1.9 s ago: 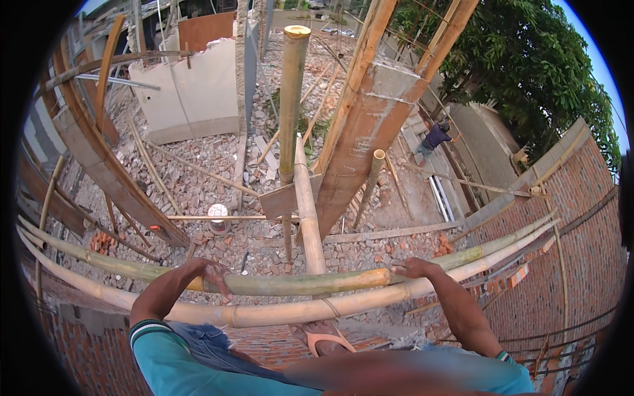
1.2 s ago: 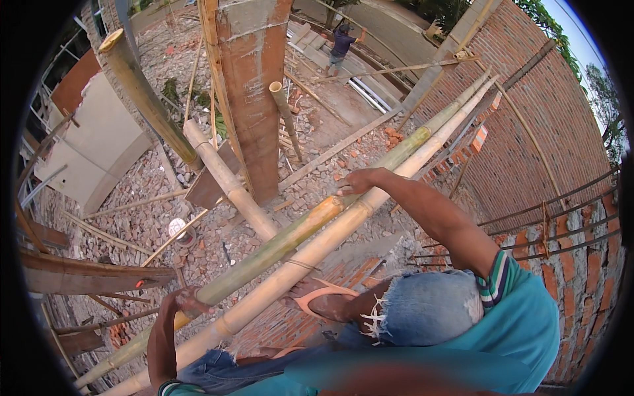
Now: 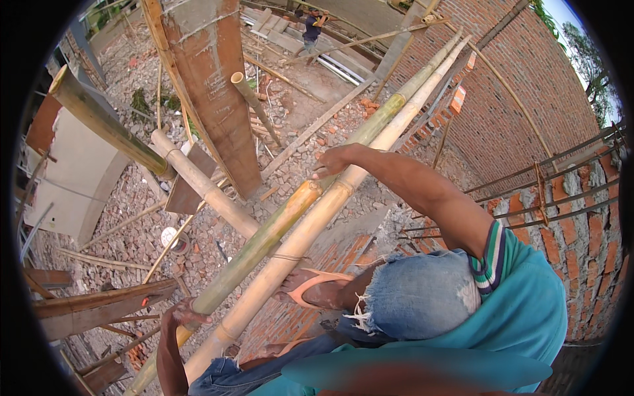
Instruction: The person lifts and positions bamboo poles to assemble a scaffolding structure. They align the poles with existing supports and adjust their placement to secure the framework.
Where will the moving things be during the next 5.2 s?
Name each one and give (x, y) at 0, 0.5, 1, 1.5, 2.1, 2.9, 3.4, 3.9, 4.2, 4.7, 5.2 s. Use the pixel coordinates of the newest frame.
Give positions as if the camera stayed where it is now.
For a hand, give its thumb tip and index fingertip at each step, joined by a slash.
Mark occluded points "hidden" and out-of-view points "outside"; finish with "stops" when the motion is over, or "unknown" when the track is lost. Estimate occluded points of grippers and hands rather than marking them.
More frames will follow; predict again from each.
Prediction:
left hand: (212, 326)/(208, 304) (211, 325)/(207, 303) (215, 321)/(212, 306) (216, 320)/(212, 304) (211, 319)/(202, 299) (204, 319)/(205, 305) (211, 320)/(204, 302) (211, 323)/(208, 303) (211, 321)/(206, 305) (215, 303)/(211, 289) (215, 301)/(210, 286)
right hand: (314, 181)/(314, 172) (314, 181)/(314, 170) (317, 181)/(315, 170) (316, 179)/(314, 168) (313, 181)/(314, 171) (312, 179)/(316, 169) (314, 179)/(315, 166) (317, 178)/(317, 165) (318, 178)/(318, 166) (321, 173)/(317, 159) (322, 90)/(338, 61)

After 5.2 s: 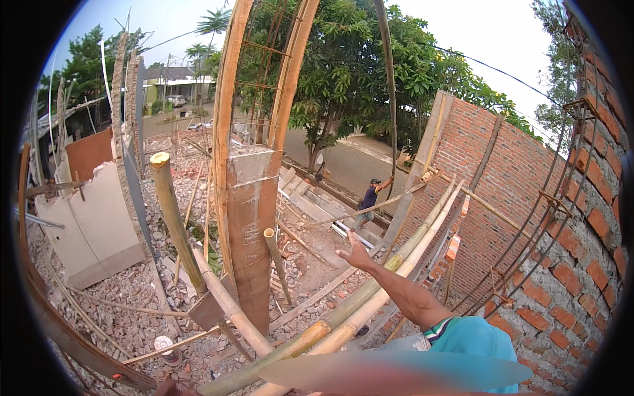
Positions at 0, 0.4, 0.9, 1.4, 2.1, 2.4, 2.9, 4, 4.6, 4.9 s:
long dark green bamboo pole: (389, 64) (389, 64) (389, 64) (392, 147) (264, 262) (227, 314) (147, 353) (160, 371) (148, 331) (177, 336)
left hand: outside/(210, 388) outside/(206, 394) (201, 379)/(195, 365) (197, 343)/(182, 308) (78, 359)/(80, 334) unknown
right hand: (336, 253)/(349, 231) (386, 137)/(425, 125) (383, 109)/(424, 95) (357, 89)/(367, 63) (223, 330)/(198, 290) (287, 294)/(251, 256) (240, 302)/(230, 292) (266, 305)/(254, 300) (162, 342)/(148, 320) (233, 306)/(203, 283)

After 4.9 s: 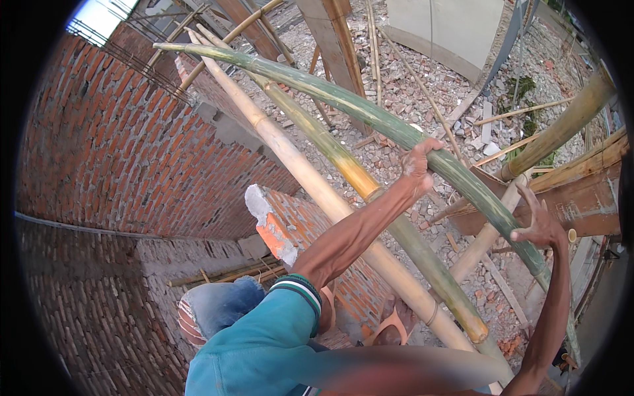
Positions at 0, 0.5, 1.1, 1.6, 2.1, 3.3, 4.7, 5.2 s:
long dark green bamboo pole: (451, 170) (436, 160) (469, 218) (491, 257) (501, 244) (422, 125) (447, 133) (440, 118)
left hand: (438, 142)/(434, 140) (339, 116)/(348, 111) (439, 166)/(447, 161) (325, 110)/(341, 107) (432, 170)/(442, 167) (384, 157)/(372, 142) (381, 161)/(373, 145) (379, 162)/(373, 147)
right hand: (511, 240)/(521, 184) (498, 234)/(510, 205) (447, 185)/(473, 136) (499, 290)/(509, 271) (467, 228)/(471, 217) (475, 176)/(477, 168) (476, 175)/(490, 162) (450, 142)/(466, 119)

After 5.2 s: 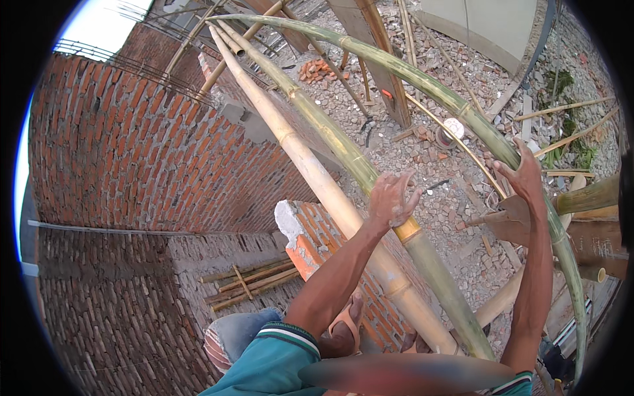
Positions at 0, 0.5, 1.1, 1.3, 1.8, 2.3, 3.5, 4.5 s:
long dark green bamboo pole: (490, 137) (530, 195) (559, 261) (549, 268) (529, 298) (533, 304) (523, 297) (509, 348)
left hand: (420, 191)/(414, 171) (407, 182)/(404, 163) (400, 171)/(394, 153) (403, 170)/(392, 149) (420, 174)/(407, 136) (460, 190)/(487, 181) (423, 146)/(439, 132) (436, 242)/(466, 211)
right hand: (500, 169)/(518, 141) (528, 211)/(541, 201) (539, 253)/(562, 246) (541, 282)/(560, 271) (536, 303)/(556, 310) (548, 328)/(542, 327) (541, 309)/(537, 310) (531, 374)/(526, 381)

